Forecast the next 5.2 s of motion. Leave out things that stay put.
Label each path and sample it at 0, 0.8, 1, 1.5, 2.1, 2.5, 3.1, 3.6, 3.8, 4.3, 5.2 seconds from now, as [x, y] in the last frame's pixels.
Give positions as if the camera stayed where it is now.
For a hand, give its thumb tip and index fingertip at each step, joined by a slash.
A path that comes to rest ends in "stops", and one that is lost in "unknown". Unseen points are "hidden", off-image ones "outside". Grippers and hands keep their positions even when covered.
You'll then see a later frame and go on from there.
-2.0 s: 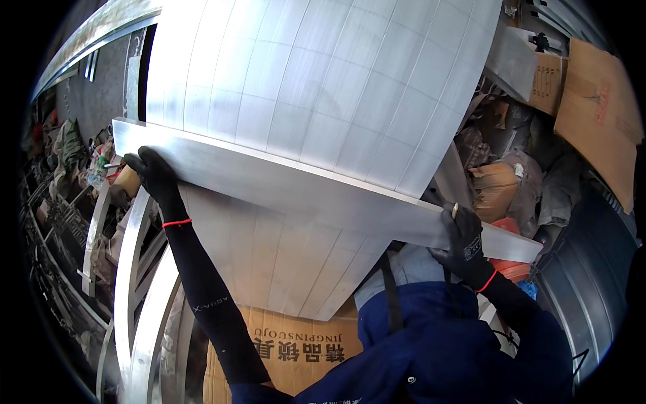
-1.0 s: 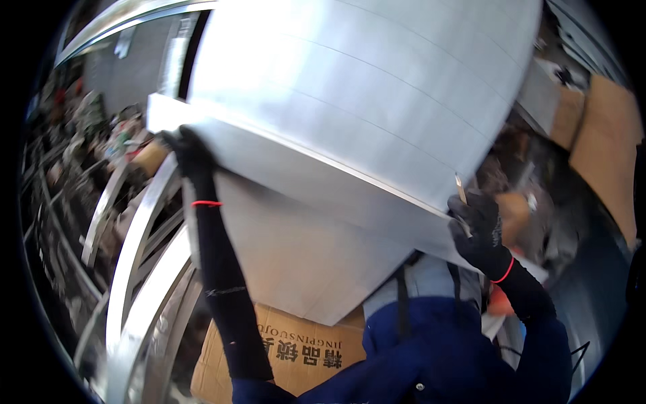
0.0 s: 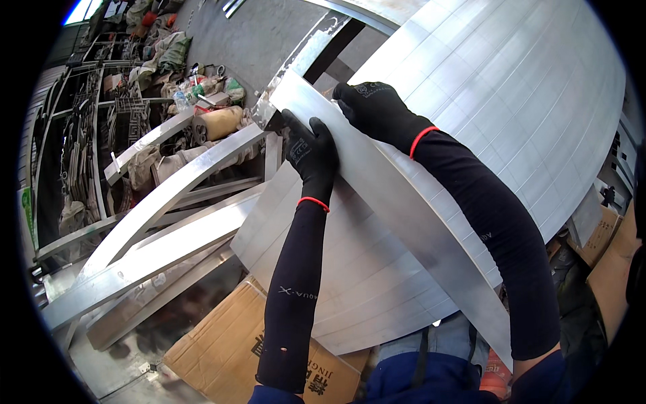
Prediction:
long aluminium straightedge bar: [402, 204] [400, 220] [399, 224] [414, 232] [401, 239] [369, 236] [375, 235] [376, 236] [374, 236] [383, 251] [392, 257]
short wooden pencil: hidden [452, 225] [480, 266] [512, 289] [487, 303] [465, 309] hidden hidden hidden [470, 313] [469, 319]
left hand: [314, 121]/[282, 111] [310, 116]/[278, 110] [303, 117]/[274, 111] [295, 123]/[271, 109] [298, 123]/[274, 109] [289, 153]/[264, 137] [293, 152]/[269, 139] [292, 154]/[270, 141] [291, 154]/[268, 142] [285, 153]/[262, 140] [288, 148]/[265, 136]
right hand: [345, 105]/[346, 100] [468, 245]/[462, 231] [493, 283]/[487, 270] [485, 323]/[502, 295] [454, 330]/[479, 305] [437, 341]/[460, 320] [448, 335]/[468, 317] [448, 337]/[468, 317] [448, 338]/[468, 318] [443, 339]/[463, 316] [444, 339]/[462, 318]

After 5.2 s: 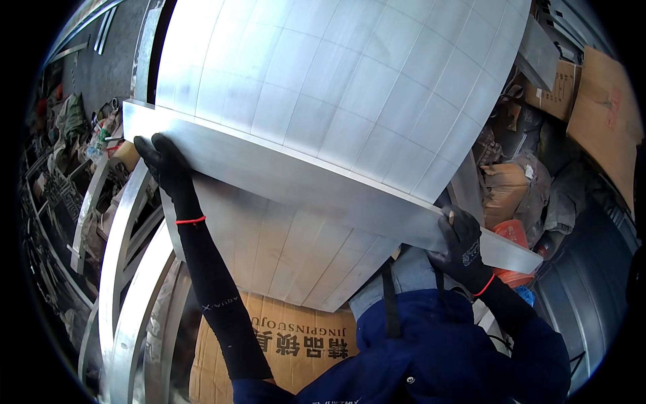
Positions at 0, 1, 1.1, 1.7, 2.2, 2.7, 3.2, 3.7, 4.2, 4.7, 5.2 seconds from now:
long aluminium straightedge bar: [308, 185] [296, 165] [293, 167] [284, 161] [288, 173] [299, 179] [296, 176] [269, 209] [270, 196] stops
short wooden pencil: [450, 216] [159, 88] [158, 100] [195, 112] [310, 153] [399, 187] [456, 200] [427, 237] [440, 238] [445, 233] [445, 232]
left hand: [155, 134]/[138, 137] [169, 128]/[146, 132] [168, 133]/[144, 136] [168, 132]/[141, 136] [162, 133]/[139, 138] [156, 135]/[137, 139] [164, 128]/[141, 130] [155, 168]/[133, 164] [171, 174]/[145, 172] stops
right hand: [432, 249]/[440, 219] [169, 88]/[162, 79] [168, 95]/[160, 88] [211, 104]/[197, 103] [342, 164]/[325, 149] [429, 199]/[413, 187] [431, 249]/[450, 203] [404, 272]/[418, 243] [418, 264]/[432, 239] [426, 258]/[437, 234] [423, 259]/[436, 236]

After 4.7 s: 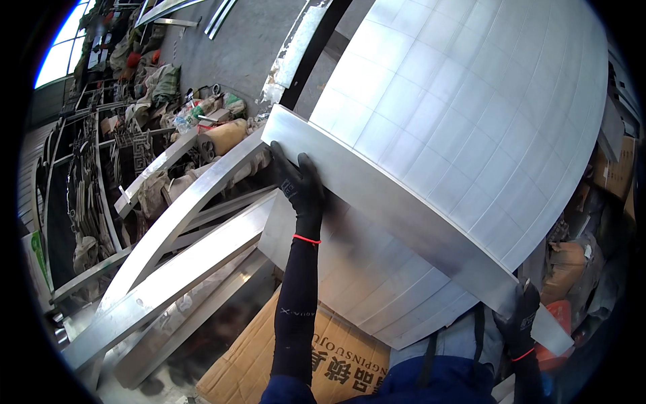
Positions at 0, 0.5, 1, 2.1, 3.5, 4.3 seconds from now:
long aluminium straightedge bar: [404, 214] [406, 215] [415, 226] [408, 220] [408, 210] [412, 227]
short wooden pencil: [526, 286] [526, 285] hidden [531, 277] [347, 142] [484, 247]
right hand: [501, 311]/[522, 285] [499, 311]/[520, 286] [493, 315]/[518, 285] [495, 311]/[521, 279] [363, 146]/[356, 140] [506, 263]/[490, 252]

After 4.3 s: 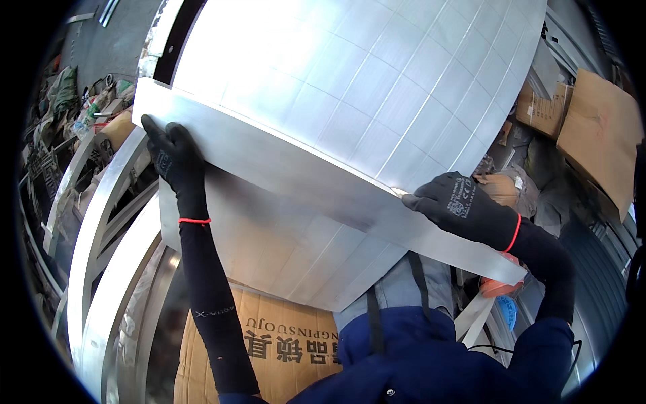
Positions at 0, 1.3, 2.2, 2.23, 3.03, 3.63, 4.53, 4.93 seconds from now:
long aluminium straightedge bar: [313, 182] [295, 163] [298, 164] [298, 165] [301, 169] [273, 203] [280, 202] [283, 202]
short wooden pencil: [401, 193] [179, 82] hidden hidden [477, 185] [444, 245] stops
left hand: [173, 126]/[146, 120] [181, 126]/[150, 117] [182, 125]/[147, 118] [181, 125]/[146, 118] [166, 113]/[143, 116] [151, 148]/[133, 148] [160, 148]/[138, 151] [161, 148]/[138, 151]
right hand: [431, 207]/[409, 198] [182, 77]/[191, 71] [209, 93]/[208, 92] [218, 96]/[216, 94] [485, 206]/[480, 195] [414, 276]/[440, 241] [421, 276]/[443, 245] [420, 277]/[442, 247]

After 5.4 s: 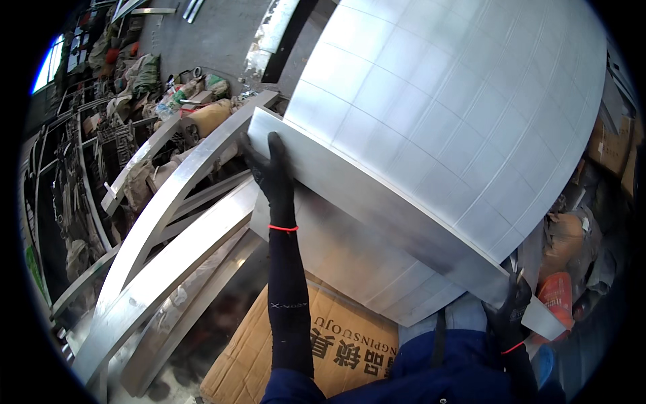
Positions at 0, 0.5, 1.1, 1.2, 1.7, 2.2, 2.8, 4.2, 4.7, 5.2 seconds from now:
long aluminium straightedge bar: [384, 210] [411, 228] [384, 201] [385, 208] [395, 211] [393, 208] [392, 214] [393, 205] [394, 208] [387, 205]
short wooden pencil: [519, 276] [520, 273] [505, 228] [445, 166] hidden hidden [408, 194] [290, 111] [404, 146] [513, 195]
right hand: [487, 304]/[516, 275] [484, 303]/[511, 274] [491, 256]/[494, 241] [456, 200]/[445, 186] [300, 117]/[297, 108] [315, 128]/[306, 122] [433, 208]/[416, 196] [294, 112]/[299, 106] [303, 120]/[299, 115] [525, 207]/[522, 202]

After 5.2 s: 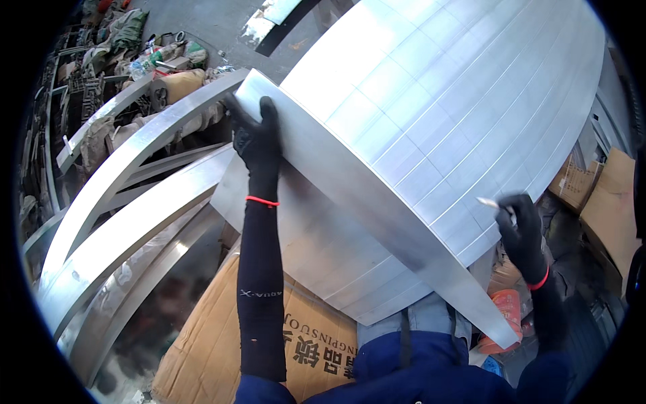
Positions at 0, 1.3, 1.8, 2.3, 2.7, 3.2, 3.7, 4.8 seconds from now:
long aluminium straightedge bar: [363, 197] [588, 215] [582, 173] [406, 231] [306, 203] [324, 214] [314, 206] [315, 207]
short wooden pencil: [490, 203] hidden hidden hidden hidden [368, 193] [369, 211] [354, 212]
left hand: [263, 101]/[225, 100] [402, 300]/[369, 284] [552, 260]/[522, 253] [451, 288]/[418, 279] [385, 276]/[358, 267] [354, 258]/[328, 253] [349, 250]/[320, 248] [427, 275]/[388, 280]

